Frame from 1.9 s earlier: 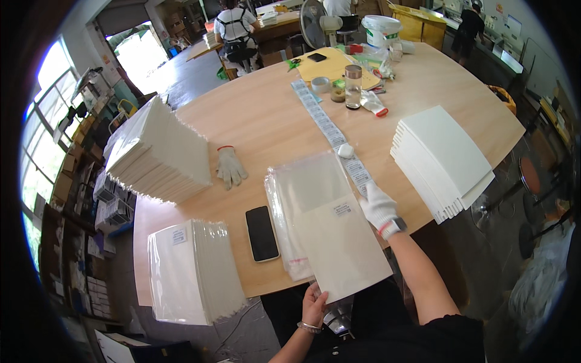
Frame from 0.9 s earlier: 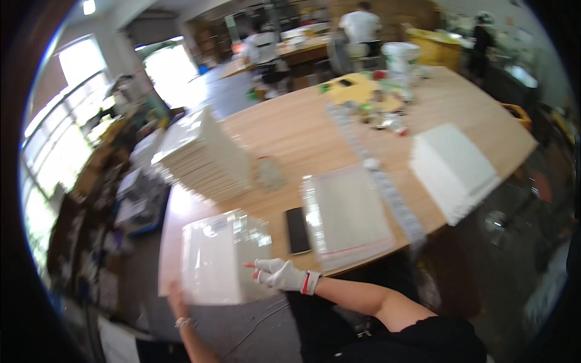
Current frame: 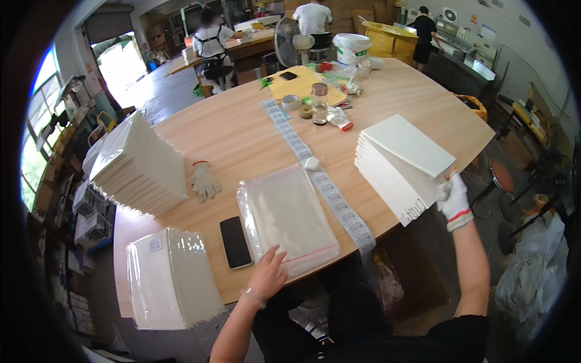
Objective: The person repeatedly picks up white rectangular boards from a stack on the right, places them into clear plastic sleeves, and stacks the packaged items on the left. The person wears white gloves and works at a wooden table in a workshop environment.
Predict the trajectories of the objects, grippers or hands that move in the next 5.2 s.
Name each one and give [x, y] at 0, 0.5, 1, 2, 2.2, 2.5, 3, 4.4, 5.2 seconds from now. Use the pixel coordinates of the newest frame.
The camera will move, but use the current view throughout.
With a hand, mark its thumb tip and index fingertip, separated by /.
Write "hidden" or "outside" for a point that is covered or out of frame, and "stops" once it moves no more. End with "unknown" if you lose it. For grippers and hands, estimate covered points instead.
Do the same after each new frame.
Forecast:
white rectangular board: [409, 145] [398, 189] [347, 288] [342, 267] [339, 269] [321, 257] [304, 236] [309, 238] [304, 245]
clear plastic sleeve: [289, 218] [290, 219] [287, 214] [286, 217] [289, 220] [308, 228] [307, 242] [311, 243] [305, 245]
left hand: [284, 268]/[284, 253] [290, 257]/[287, 252] [301, 252]/[289, 248] [297, 261]/[299, 259] [313, 256]/[313, 253] [339, 296]/[339, 288] [304, 294]/[306, 288] [287, 297]/[296, 297] [290, 293]/[285, 296]
right hand: [453, 167]/[447, 176] [433, 220]/[429, 211] [390, 291]/[381, 285] [378, 290]/[372, 294] [375, 296]/[370, 300] [345, 297]/[339, 297] [332, 288]/[329, 291] [424, 248]/[424, 245] [350, 265]/[355, 266]

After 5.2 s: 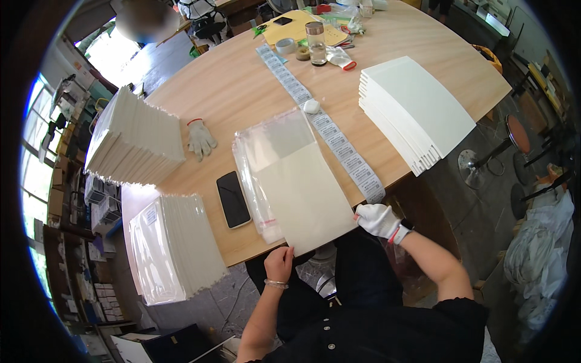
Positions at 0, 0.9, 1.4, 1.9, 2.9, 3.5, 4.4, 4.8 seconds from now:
white rectangular board: [304, 198] [307, 206] [307, 206] [307, 206] [179, 228] [152, 253] stops
clear plastic sleeve: [304, 198] [307, 206] [307, 206] [307, 206] [179, 228] [152, 253] stops
white rectangular board: [420, 103] [420, 103] [420, 103] [420, 103] [420, 103] [420, 103] [436, 99] [341, 251]
clear plastic sleeve: [277, 140] [277, 140] [277, 140] [277, 140] [277, 140] [277, 140] [277, 140] [286, 166]
barcode sticker: hidden hidden [373, 204] [308, 167] [173, 168] [147, 215] stops
left hand: [294, 250]/[289, 253] [344, 214]/[344, 215] [369, 195]/[367, 202] [284, 261]/[283, 256] [174, 289]/[163, 273] [136, 307]/[127, 304] [286, 207]/[285, 196] [280, 198]/[280, 196]
right hand: [356, 218]/[362, 219] [383, 197]/[382, 195] [386, 200]/[384, 194] [313, 158]/[313, 158] [235, 243]/[225, 228] [265, 232]/[263, 234] [466, 126]/[463, 130] [393, 243]/[384, 235]

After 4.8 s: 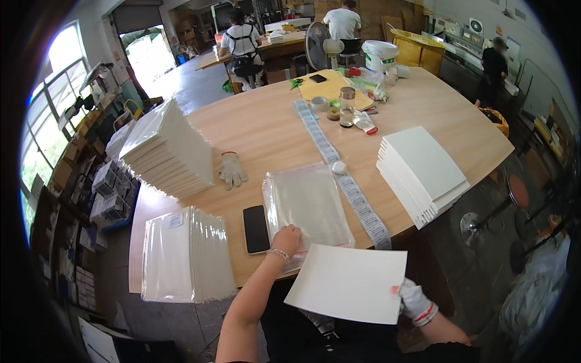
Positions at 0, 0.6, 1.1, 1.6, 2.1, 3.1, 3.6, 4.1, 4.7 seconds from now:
white rectangular board: [350, 283] [351, 267] [344, 267] [323, 229] [322, 231] [323, 234] [322, 240] [325, 244] [318, 242]
clear plastic sleeve: [309, 210] [310, 211] [347, 260] [324, 233] [324, 237] [324, 237] [322, 240] [325, 244] [318, 242]
left hand: [296, 238]/[296, 236] [301, 251]/[301, 248] [346, 279]/[346, 272] [335, 281]/[334, 275] [308, 288]/[315, 288] [306, 292]/[305, 287] [296, 280]/[299, 286] [294, 282]/[300, 287] [362, 251]/[364, 254]
right hand: [394, 282]/[387, 276] [382, 291]/[379, 292] [372, 293]/[367, 298] [347, 263]/[340, 264] [312, 290]/[315, 287] [368, 268]/[365, 267] [369, 256]/[366, 262] [410, 259]/[412, 258] [390, 252]/[392, 249]

